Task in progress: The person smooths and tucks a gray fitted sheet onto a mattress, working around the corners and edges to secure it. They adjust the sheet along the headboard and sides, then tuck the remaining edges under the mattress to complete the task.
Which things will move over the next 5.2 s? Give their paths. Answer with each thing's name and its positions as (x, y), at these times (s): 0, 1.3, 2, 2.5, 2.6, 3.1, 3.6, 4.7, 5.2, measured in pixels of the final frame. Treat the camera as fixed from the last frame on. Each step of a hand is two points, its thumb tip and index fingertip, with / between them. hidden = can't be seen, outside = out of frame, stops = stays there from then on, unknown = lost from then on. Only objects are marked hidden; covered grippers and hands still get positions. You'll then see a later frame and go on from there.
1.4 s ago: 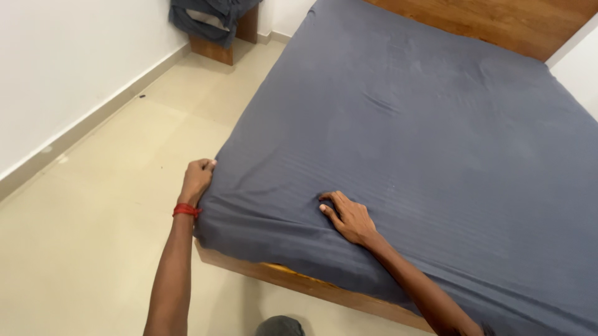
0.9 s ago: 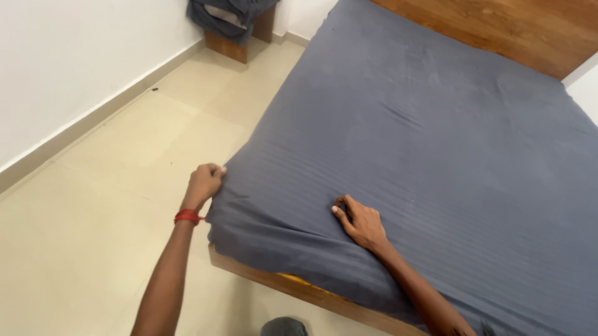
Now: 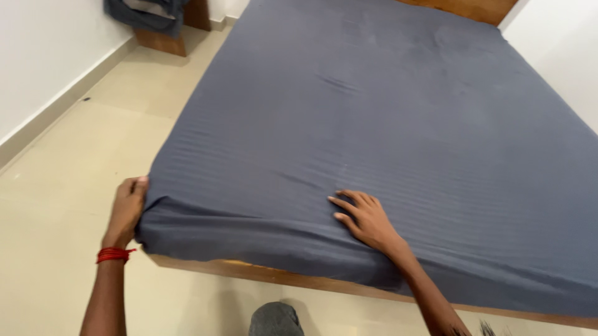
gray fitted sheet: (364, 131) (438, 209) (446, 213) (452, 199) (457, 195) (442, 196) (424, 182) (426, 172) (455, 192)
left hand: (144, 177)/(147, 182) (260, 269)/(250, 249) (241, 293)/(255, 279) (233, 271)/(244, 263) (232, 272)/(244, 263) (182, 215)/(163, 216) (163, 245)/(168, 249) (164, 189)/(165, 194) (355, 284)/(354, 259)
right hand: (338, 215)/(332, 198) (442, 298)/(454, 290) (454, 322)/(458, 311) (503, 302)/(503, 294) (501, 303)/(501, 297) (533, 300)/(535, 300) (530, 293)/(537, 287) (521, 285)/(512, 282) (539, 295)/(516, 299)

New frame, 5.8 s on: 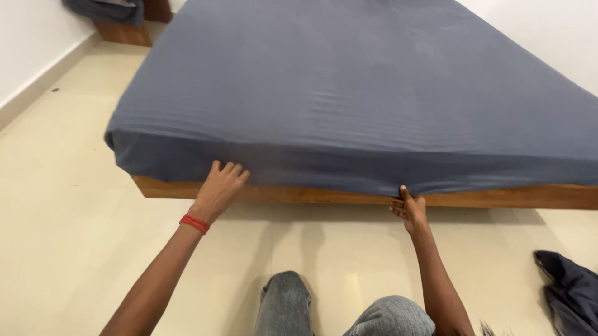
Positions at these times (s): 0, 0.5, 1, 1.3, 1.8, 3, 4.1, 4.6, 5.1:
gray fitted sheet: (332, 93) (298, 97) (316, 92) (326, 94) (342, 116) (354, 121) (349, 112) (356, 102) (355, 105)
left hand: (234, 181)/(241, 175) (340, 206)/(351, 175) (341, 211)/(350, 209) (400, 206)/(402, 185) (421, 200)/(425, 198) (436, 178)/(442, 169) (427, 179)/(445, 172) (440, 189)/(450, 180) (440, 191)/(435, 191)
right hand: (402, 187)/(401, 193) (435, 184)/(431, 192) (436, 191)/(434, 196) (471, 180)/(463, 185) (533, 178)/(520, 185) (529, 189)/(529, 183) (534, 185)/(533, 188) (570, 182)/(574, 187) (573, 178)/(571, 186)

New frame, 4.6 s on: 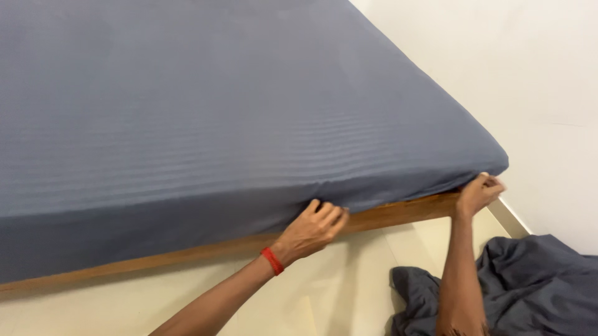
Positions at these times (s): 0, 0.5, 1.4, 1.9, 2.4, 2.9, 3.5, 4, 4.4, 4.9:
gray fitted sheet: (220, 117) (225, 119) (202, 128) (212, 123) (243, 128) (263, 130) (264, 135) (265, 142) (281, 134) (340, 142)
left hand: (333, 221)/(344, 207) (344, 215)/(338, 216) (357, 227)/(367, 223) (369, 226)/(374, 224) (383, 223)/(393, 211) (400, 223)/(406, 213) (416, 222)/(425, 222) (446, 206)/(457, 188) (459, 195)/(456, 197) (469, 188)/(469, 188)
right hand: (486, 173)/(491, 176) (488, 167)/(487, 176) (482, 160)/(475, 161) (462, 178)/(459, 171) (482, 177)/(481, 177) (467, 193)/(469, 195) (473, 199)/(475, 201) (479, 185)/(480, 186) (482, 172)/(478, 171) (483, 167)/(473, 171)

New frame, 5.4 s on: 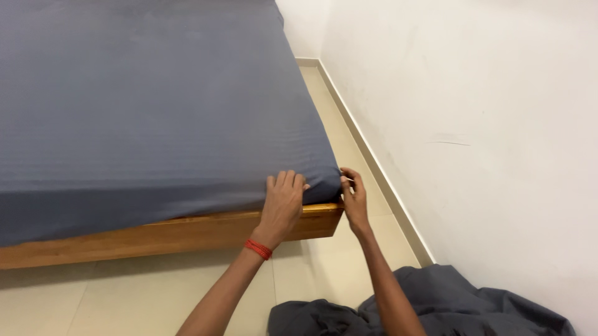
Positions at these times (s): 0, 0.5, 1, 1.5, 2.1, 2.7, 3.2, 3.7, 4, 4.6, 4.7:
gray fitted sheet: (159, 112) (197, 119) (205, 115) (191, 111) (173, 121) (158, 130) (151, 129) (158, 119) (162, 120) (177, 125) (181, 124)
left hand: (307, 184)/(302, 185) (320, 174)/(322, 171) (307, 166)/(305, 166) (304, 174)/(311, 168) (292, 181)/(299, 168) (237, 197)/(242, 182) (220, 198)/(217, 192) (223, 178)/(231, 162) (241, 174)/(259, 152) (282, 178)/(303, 154) (289, 186)/(301, 153)
right hand: (342, 177)/(340, 174) (339, 155)/(332, 162) (322, 154)/(316, 159) (326, 158)/(322, 159) (335, 164)/(336, 158) (324, 183)/(318, 173) (304, 198)/(297, 190) (335, 172)/(335, 160) (334, 176)/(336, 147) (329, 165)/(327, 142) (329, 163)/(326, 140)

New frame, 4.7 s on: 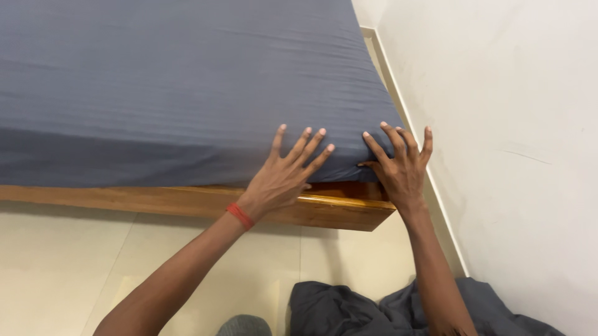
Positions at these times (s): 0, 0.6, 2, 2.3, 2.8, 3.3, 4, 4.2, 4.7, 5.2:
gray fitted sheet: (196, 93) (181, 102) (165, 88) (171, 87) (176, 86) (164, 87) (154, 87) (156, 84) (139, 75) (129, 67)
left hand: (311, 184)/(332, 149) (311, 172)/(329, 149) (125, 182)/(164, 153) (143, 179)/(166, 157) (132, 182)/(148, 169) (120, 196)/(132, 195) (99, 199)/(108, 192) (96, 185)/(99, 188) (80, 172)/(96, 168) (51, 171)/(63, 173)
right hand: (362, 163)/(364, 136) (363, 172)/(340, 160) (354, 157)/(358, 156) (353, 161)/(356, 159) (359, 159)/(362, 158) (359, 163)/(363, 162) (359, 175)/(362, 168) (364, 170)/(366, 168) (364, 168)/(368, 163) (384, 161)/(392, 163)

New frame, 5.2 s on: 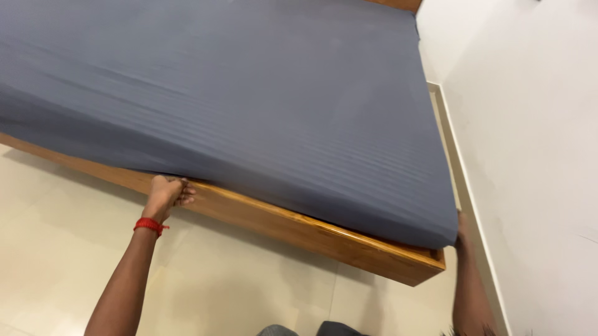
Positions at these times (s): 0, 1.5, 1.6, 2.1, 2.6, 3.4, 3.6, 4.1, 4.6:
gray fitted sheet: (252, 103) (251, 105) (261, 101) (225, 89) (225, 98) (226, 99) (223, 96) (227, 107) (230, 113)
left hand: (182, 180)/(188, 183) (166, 158)/(182, 130) (168, 160)/(180, 132) (138, 179)/(150, 158) (95, 207)/(103, 203) (50, 216)/(52, 215) (43, 190)/(48, 189) (83, 164)/(90, 162) (64, 181)/(72, 178)
right hand: (462, 203)/(467, 206) (240, 151)/(251, 125) (233, 142)/(242, 121) (241, 146)/(246, 127) (243, 156)/(248, 137) (246, 160)/(250, 142) (246, 161)/(250, 144) (248, 154)/(252, 140) (242, 156)/(248, 141)

